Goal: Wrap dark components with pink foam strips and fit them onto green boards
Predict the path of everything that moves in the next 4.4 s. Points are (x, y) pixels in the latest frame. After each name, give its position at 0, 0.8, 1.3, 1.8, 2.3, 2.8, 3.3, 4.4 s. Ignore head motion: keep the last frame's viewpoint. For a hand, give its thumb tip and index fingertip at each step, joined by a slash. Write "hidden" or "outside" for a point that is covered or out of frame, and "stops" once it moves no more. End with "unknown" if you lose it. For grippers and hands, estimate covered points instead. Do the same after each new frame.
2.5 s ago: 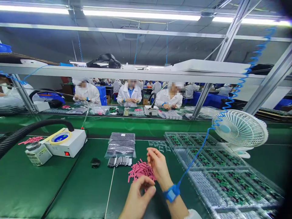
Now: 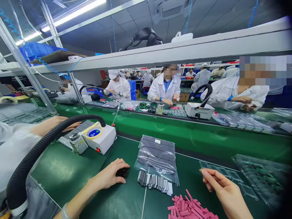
stack of dark rectangular panels: (122, 172) (122, 173) (122, 173) (123, 177) (124, 182) (136, 200) (150, 208) (147, 205)
left hand: (125, 181)/(130, 170) (121, 178)/(124, 171) (123, 179)/(126, 167) (117, 175)/(125, 174) (117, 184)/(123, 182) (129, 203)/(134, 198) (143, 209)/(149, 204) (140, 187)/(142, 172)
right hand: (201, 171)/(200, 171) (203, 172)/(203, 172) (203, 172)/(203, 172) (204, 172)/(203, 172) (205, 173)/(204, 173) (208, 173)/(205, 174) (208, 173)/(205, 174) (174, 192)/(169, 191)

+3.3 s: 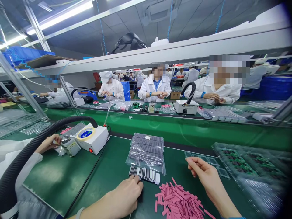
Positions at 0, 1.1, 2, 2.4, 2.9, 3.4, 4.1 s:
row of black-and-white plates: (145, 175) (143, 174) (141, 173) (141, 173) (137, 171) (133, 170) (144, 164)
left hand: (133, 197)/(139, 193) (131, 179)/(133, 166) (130, 176)/(134, 167) (130, 177)/(133, 166) (128, 176)/(132, 166) (126, 172)/(130, 168) (125, 165)/(127, 162)
right hand: (186, 159)/(186, 161) (161, 180)/(156, 179) (152, 178)/(153, 164) (153, 175)/(152, 164) (133, 175)/(141, 163) (129, 172)/(136, 165) (144, 158)/(142, 157)

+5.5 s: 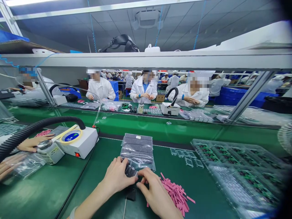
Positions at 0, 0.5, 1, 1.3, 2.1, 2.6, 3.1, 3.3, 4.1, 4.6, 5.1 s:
stack of dark rectangular panels: (131, 194) (131, 194) (131, 194) (131, 194) (131, 194) (131, 194) (131, 193) (130, 193) (132, 192) (132, 188) (134, 189)
row of black-and-white plates: (131, 172) (135, 174) (127, 173) (124, 173) (131, 171) stops
left hand: (135, 175)/(128, 166) (135, 172)/(131, 169) (123, 167)/(124, 161) (121, 177)/(121, 165) (115, 164)/(116, 160) (119, 169)/(119, 167) (132, 185)/(131, 188) (132, 185)/(130, 188) (129, 185)/(130, 186) (132, 188)/(134, 183) (132, 186)/(128, 188)
right hand: (140, 181)/(135, 176) (145, 177)/(143, 178) (142, 174)/(134, 170) (139, 178)/(134, 171) (161, 161)/(159, 159) (167, 164)/(165, 165) (167, 164)/(164, 166) (168, 164)/(165, 166) (137, 205)/(131, 182) (138, 194)/(131, 186) (138, 195)/(133, 186)

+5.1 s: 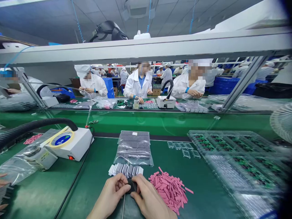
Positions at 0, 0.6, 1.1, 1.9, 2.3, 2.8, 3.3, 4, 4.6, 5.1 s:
single dark rectangular panel: (131, 183) (143, 156) (151, 158) (144, 154) (146, 157) (146, 158) (146, 158) (146, 158) (146, 159) (148, 160)
left hand: (130, 184)/(126, 187) (143, 155)/(140, 154) (151, 162)/(147, 156) (146, 157)/(144, 150) (148, 160)/(147, 154) (148, 160)/(149, 155) (149, 161)/(148, 155) (148, 161)/(148, 156) (148, 162)/(149, 156) (148, 164)/(149, 157)
right hand: (136, 193)/(130, 184) (144, 158)/(143, 154) (151, 155)/(149, 157) (147, 160)/(145, 157) (149, 160)/(148, 163) (150, 161)/(148, 166) (150, 160)/(149, 166) (150, 160)/(149, 166) (150, 160)/(150, 167) (152, 162)/(153, 169)

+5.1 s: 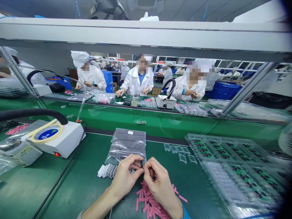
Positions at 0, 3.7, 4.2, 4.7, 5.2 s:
single dark rectangular panel: (142, 164) hidden hidden (184, 148) (190, 147)
clear plastic frame: hidden (108, 118) (103, 112) (118, 111) (157, 147)
left hand: (142, 168)/(144, 161) (109, 118)/(108, 116) (105, 111)/(102, 112) (122, 114)/(120, 114) (164, 153)/(157, 147)

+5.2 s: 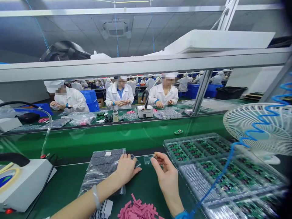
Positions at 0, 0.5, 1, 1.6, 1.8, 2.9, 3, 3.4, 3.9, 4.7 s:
single dark rectangular panel: (156, 158) (155, 158) (146, 162) (117, 192) (113, 197) (112, 198) (121, 188) (144, 164) (153, 160) (126, 193)
clear plastic frame: (136, 162) (137, 167) (135, 161) (131, 165) (131, 165) (131, 165) (131, 165) (131, 165) (137, 162) (119, 197)
left hand: (140, 169)/(135, 163) (135, 172)/(139, 161) (138, 162)/(138, 155) (114, 193)/(115, 189) (113, 195)/(112, 190) (104, 193)/(105, 200) (101, 191)/(101, 198) outside (128, 168)/(136, 171) (119, 195)/(124, 186)
right hand: (152, 158)/(154, 154) (153, 158)/(154, 153) (146, 162)/(147, 155) (116, 198)/(115, 184) (111, 204)/(110, 190) (111, 204)/(111, 192) (118, 191)/(119, 182) (140, 166)/(142, 160) (149, 161)/(151, 156) (122, 200)/(122, 188)

